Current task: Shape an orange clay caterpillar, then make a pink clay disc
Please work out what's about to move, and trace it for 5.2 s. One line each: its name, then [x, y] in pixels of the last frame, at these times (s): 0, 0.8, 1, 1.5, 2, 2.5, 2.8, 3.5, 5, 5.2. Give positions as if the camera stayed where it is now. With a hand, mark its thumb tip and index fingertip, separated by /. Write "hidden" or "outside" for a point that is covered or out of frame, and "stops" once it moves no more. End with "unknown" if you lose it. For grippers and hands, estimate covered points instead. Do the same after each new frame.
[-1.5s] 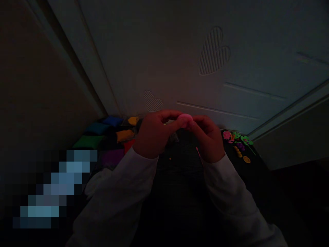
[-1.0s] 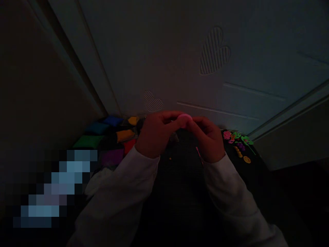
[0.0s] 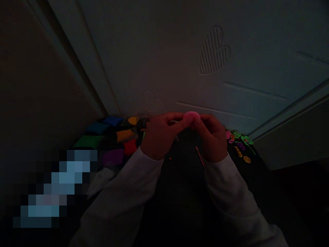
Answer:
pink clay disc: [192, 118] [193, 121] [194, 121] [193, 120] [191, 120] [178, 183] [179, 183] hidden hidden hidden
left hand: [193, 117]/[191, 118] [195, 124]/[193, 122] [195, 124]/[193, 123] [195, 123]/[195, 122] [183, 109]/[185, 109] [137, 94]/[145, 96] [133, 93]/[140, 95] [136, 95]/[145, 97] stops
right hand: [196, 121]/[193, 119] [197, 121]/[192, 120] [198, 120]/[192, 120] [199, 120]/[194, 119] [196, 120]/[192, 119] [179, 177]/[180, 177] [176, 162]/[176, 155] unknown

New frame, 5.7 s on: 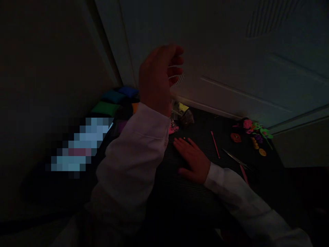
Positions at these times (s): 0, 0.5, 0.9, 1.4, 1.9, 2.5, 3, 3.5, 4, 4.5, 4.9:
left hand: [174, 47]/[183, 52] [175, 47]/[183, 54] [172, 46]/[182, 51] [172, 46]/[180, 50] [172, 47]/[179, 50] [172, 47]/[181, 50] [174, 47]/[181, 50] [213, 84]/[217, 89] [192, 161]/[191, 153] [192, 166]/[192, 154] [193, 166]/[193, 154]
right hand: [181, 170]/[177, 142] [172, 174]/[170, 146] [179, 166]/[179, 140] [184, 164]/[183, 137] [177, 169]/[177, 141] [175, 172]/[174, 144] [174, 172]/[173, 145] [196, 164]/[197, 145] [196, 168]/[195, 149] unknown

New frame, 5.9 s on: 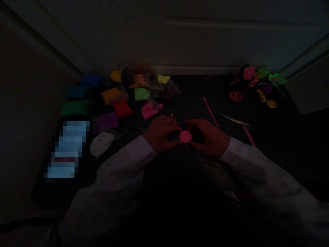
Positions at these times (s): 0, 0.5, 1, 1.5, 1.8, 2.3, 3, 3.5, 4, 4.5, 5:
left hand: [182, 142]/[182, 131] [181, 141]/[182, 132] [180, 140]/[181, 132] [182, 143]/[175, 134] [185, 144]/[182, 130] [184, 143]/[184, 131] [184, 143]/[184, 131] [182, 142]/[182, 132] [182, 142]/[182, 132] [180, 138]/[180, 133] [180, 138]/[182, 131]
right hand: [192, 143]/[185, 123] [193, 141]/[186, 125] [194, 140]/[187, 125] [193, 143]/[192, 128] [191, 144]/[190, 131] [188, 145]/[186, 131] [189, 145]/[186, 131] [190, 143]/[187, 132] [192, 143]/[189, 133] [193, 142]/[189, 133] [189, 146]/[187, 130]

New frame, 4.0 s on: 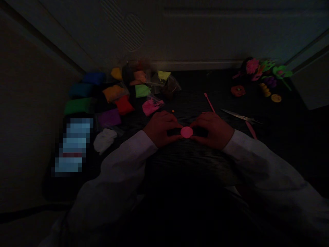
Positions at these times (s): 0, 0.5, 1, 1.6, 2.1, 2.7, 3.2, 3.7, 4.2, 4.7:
pink clay disc: [187, 132] [187, 132] [187, 132] [188, 126] [190, 126] [188, 127] [187, 125] [188, 122] [187, 122] [186, 124]
left hand: [183, 137]/[183, 128] [181, 134]/[181, 129] [181, 133]/[183, 127] [187, 131]/[186, 115] [189, 130]/[189, 124] [187, 127]/[185, 125] [186, 125]/[187, 119] stops
right hand: [193, 138]/[190, 128] [195, 137]/[190, 129] [191, 141]/[188, 126] [190, 136]/[188, 118] [193, 131]/[189, 124] [191, 131]/[190, 127] [191, 128]/[190, 125] [191, 125]/[189, 122] [189, 127]/[187, 123] [189, 130]/[187, 125]

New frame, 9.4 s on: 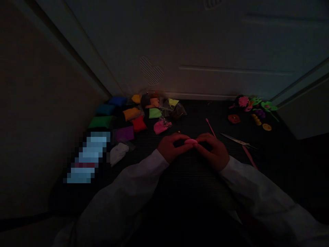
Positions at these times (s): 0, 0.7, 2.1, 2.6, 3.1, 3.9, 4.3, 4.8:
pink clay disc: [191, 142] [191, 141] [191, 147] [190, 149] [186, 151] stops
bag of pale yellow clay: [174, 103] [174, 103] [174, 103] [174, 103] [174, 103] [170, 96] [182, 113] [176, 125]
left hand: [192, 146]/[191, 141] [191, 144]/[191, 141] [191, 144]/[189, 131] [191, 146]/[189, 131] [170, 126]/[171, 122] [169, 102]/[167, 99] [181, 120]/[179, 125] [187, 136]/[178, 139]
right hand: [195, 146]/[194, 143] [194, 147]/[193, 143] [189, 158]/[189, 141] [188, 159]/[188, 141] [186, 160]/[185, 145] [189, 153]/[187, 138] [193, 135]/[193, 123] [187, 138]/[184, 137]

